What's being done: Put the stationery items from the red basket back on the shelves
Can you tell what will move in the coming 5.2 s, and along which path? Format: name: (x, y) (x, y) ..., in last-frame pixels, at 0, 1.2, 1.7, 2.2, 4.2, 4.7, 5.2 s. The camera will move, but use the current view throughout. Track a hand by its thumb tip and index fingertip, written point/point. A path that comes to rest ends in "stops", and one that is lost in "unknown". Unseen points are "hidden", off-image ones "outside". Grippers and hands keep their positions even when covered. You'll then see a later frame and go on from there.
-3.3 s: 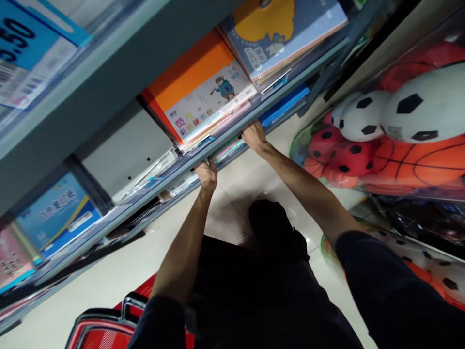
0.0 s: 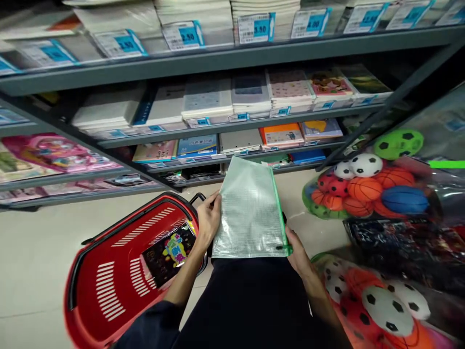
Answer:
translucent green zip pouch: (248, 211) hidden (270, 167) (273, 166) (275, 159) stops
black and yellow scratch art pack: (171, 252) hidden hidden hidden (174, 253) (145, 250) (197, 251)

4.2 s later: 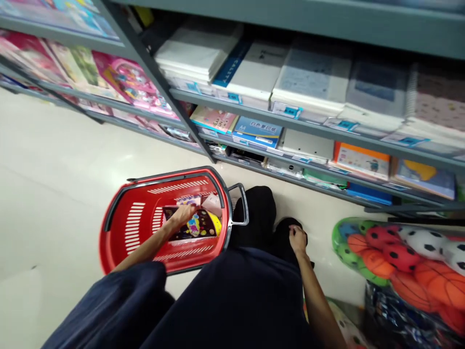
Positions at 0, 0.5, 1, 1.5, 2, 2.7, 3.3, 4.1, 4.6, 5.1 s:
red shopping basket: (167, 223) (167, 223) (167, 223) (127, 225) (105, 213) (111, 205) stops
black and yellow scratch art pack: (192, 223) (161, 251) hidden (362, 333) (324, 302) outside (218, 239) (238, 160) (246, 154) (245, 153)
left hand: (195, 211)/(197, 208) (128, 245)/(137, 229) (249, 291)/(271, 234) (167, 258)/(167, 244) (123, 265)/(114, 253) (169, 238)/(202, 232) (202, 250)/(210, 235) (232, 166)/(230, 161) (240, 157)/(239, 155) unknown
right hand: (292, 229)/(288, 228) (291, 234)/(287, 226) (309, 302)/(305, 288) (353, 298)/(348, 277) (320, 283)/(315, 269) (298, 248)/(297, 233) (244, 259)/(258, 240) (253, 170)/(259, 165) unknown

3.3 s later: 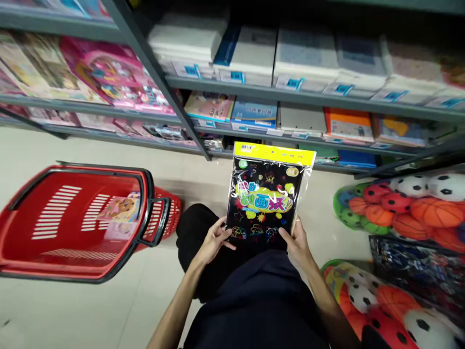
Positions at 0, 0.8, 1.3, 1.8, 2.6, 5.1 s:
black and yellow scratch art pack: (267, 197) (245, 152) (248, 151) (247, 150) (241, 148) (245, 147)
pink Cookie cartoon notebook: (120, 208) (120, 208) hidden hidden hidden (220, 191)
left hand: (234, 231)/(235, 219) (232, 157)/(229, 153) (237, 149)/(235, 148) unknown
right hand: (278, 228)/(285, 210) (255, 156)/(258, 152) unknown

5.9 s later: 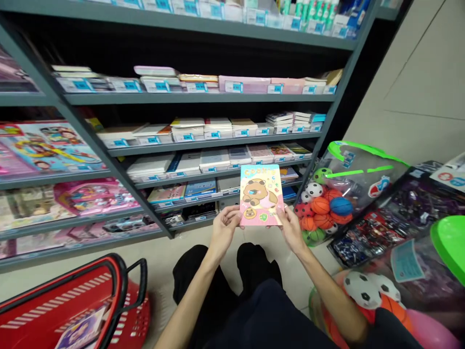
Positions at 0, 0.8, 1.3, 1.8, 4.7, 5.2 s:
pink Cookie cartoon notebook: (261, 195) (285, 169) (283, 149) (282, 149) hidden (281, 151)
small white notepad: hidden hidden hidden hidden (84, 297) (192, 235)
left hand: (246, 214)/(243, 210) (283, 179)/(278, 175) (279, 155)/(276, 155) (279, 156)/(276, 155) (79, 303)/(81, 310) (169, 242)/(182, 225)
right hand: (276, 210)/(271, 204) (298, 177)/(298, 175) (291, 150)/(289, 151) (290, 151)/(289, 151) (233, 263)/(237, 264) (204, 227)/(201, 229)

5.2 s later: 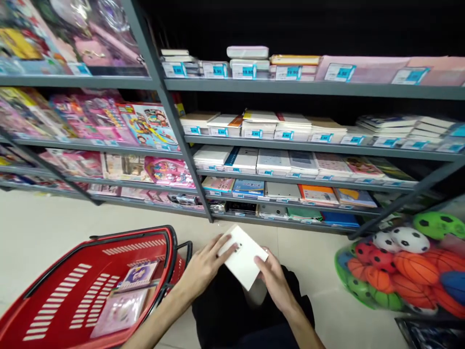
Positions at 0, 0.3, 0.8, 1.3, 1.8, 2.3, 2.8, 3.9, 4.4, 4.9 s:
small white notepad: (243, 256) (277, 239) (283, 270) (262, 304) (270, 294) (275, 291) (272, 289) (351, 181) (374, 126) (365, 126)
left hand: (218, 254)/(234, 241) (252, 253)/(253, 239) (276, 295)/(267, 272) (256, 332)/(248, 302) (263, 324)/(255, 297) unknown
right hand: (258, 254)/(251, 250) (292, 262)/(288, 249) (311, 300)/(294, 279) (282, 325)/(268, 308) (284, 321)/(281, 288) (291, 328)/(290, 281) (289, 323)/(290, 282) (378, 182)/(362, 174) (389, 134)/(395, 127) (378, 135)/(378, 128)

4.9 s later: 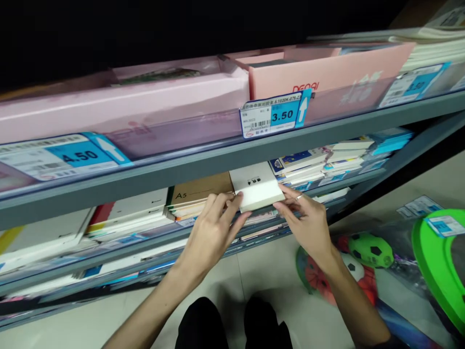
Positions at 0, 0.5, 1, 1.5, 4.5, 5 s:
small white notepad: (256, 185) (256, 183) (248, 173) stops
left hand: (246, 211)/(245, 195) (245, 196)/(246, 189) (233, 205)/(235, 202) (241, 203)/(237, 204) outside unknown
right hand: (276, 202)/(276, 184) (276, 194)/(269, 184) (265, 198)/(262, 198) (270, 197)/(267, 198) outside unknown

